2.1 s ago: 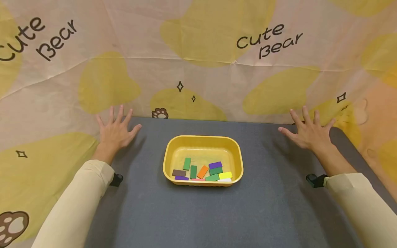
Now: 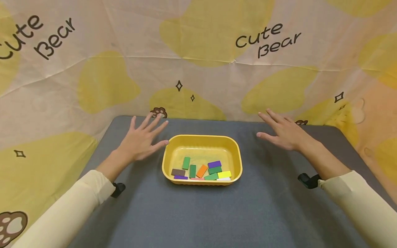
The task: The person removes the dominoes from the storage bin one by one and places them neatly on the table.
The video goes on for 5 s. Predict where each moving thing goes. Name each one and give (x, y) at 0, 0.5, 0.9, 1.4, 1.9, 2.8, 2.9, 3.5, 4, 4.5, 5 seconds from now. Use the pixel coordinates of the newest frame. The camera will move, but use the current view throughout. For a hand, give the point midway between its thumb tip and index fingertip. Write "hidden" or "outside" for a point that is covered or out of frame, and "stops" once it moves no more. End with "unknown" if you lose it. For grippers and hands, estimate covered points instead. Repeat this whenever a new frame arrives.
right hand: (256, 124) (240, 128) (232, 135) (218, 148) (214, 155) (208, 161) (208, 162) (209, 164) (211, 166) (210, 167) (210, 160)

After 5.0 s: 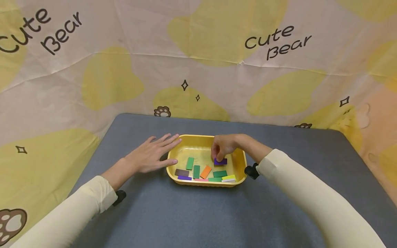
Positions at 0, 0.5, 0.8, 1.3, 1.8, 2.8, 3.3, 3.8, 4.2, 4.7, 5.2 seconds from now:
purple domino: (220, 162) (225, 149) (229, 140) (243, 132) (250, 135) (256, 139) stops
right hand: (215, 161) (217, 148) (223, 137) (238, 129) (244, 131) (258, 136) (258, 137) (259, 139) (259, 139) (259, 139) (260, 135)

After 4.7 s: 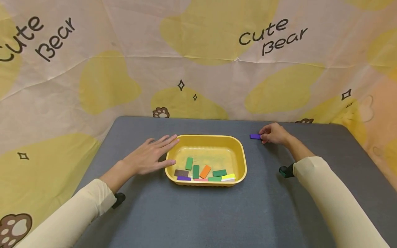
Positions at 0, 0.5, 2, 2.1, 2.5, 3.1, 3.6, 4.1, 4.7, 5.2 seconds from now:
white domino: (228, 180) (228, 180) (228, 180) (228, 180) (228, 180) (228, 180) (229, 180) (230, 181) (230, 180) (230, 168)
right hand: (259, 136) (260, 132) (221, 157) (222, 162) (224, 171) (224, 178) (224, 181) (224, 184) (222, 184) (224, 169)

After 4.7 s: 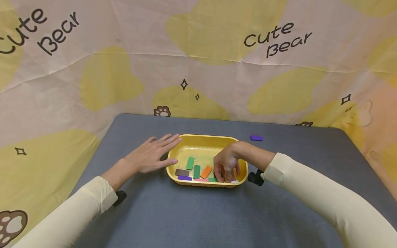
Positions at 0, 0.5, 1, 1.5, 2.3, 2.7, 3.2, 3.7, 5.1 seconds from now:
white domino: (231, 181) (232, 169) (235, 153) (244, 144) (259, 133) (262, 131) (270, 134) (273, 138) (271, 139)
right hand: (224, 185) (226, 169) (229, 152) (236, 142) (258, 133) (263, 132) (271, 134) (274, 138) (273, 140)

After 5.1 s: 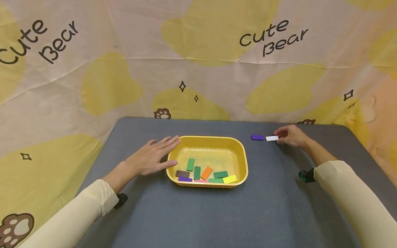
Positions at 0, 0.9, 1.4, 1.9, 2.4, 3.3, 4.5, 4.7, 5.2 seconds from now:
right hand: (274, 139) (272, 140) (273, 140) (262, 131) (232, 134) (217, 163) (215, 174) stops

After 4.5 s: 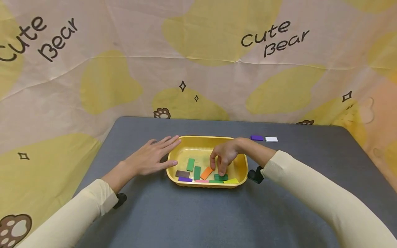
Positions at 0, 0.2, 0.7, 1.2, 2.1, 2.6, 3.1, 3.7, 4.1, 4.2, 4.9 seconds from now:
dark green domino: (221, 177) (221, 177) (222, 177) (222, 177) (224, 160) (236, 145) (249, 137) (254, 138) (257, 138) (258, 140) (258, 143)
right hand: (215, 174) (216, 174) (216, 176) (216, 178) (217, 159) (230, 143) (243, 136) (253, 134) (258, 136) (259, 137) (260, 141)

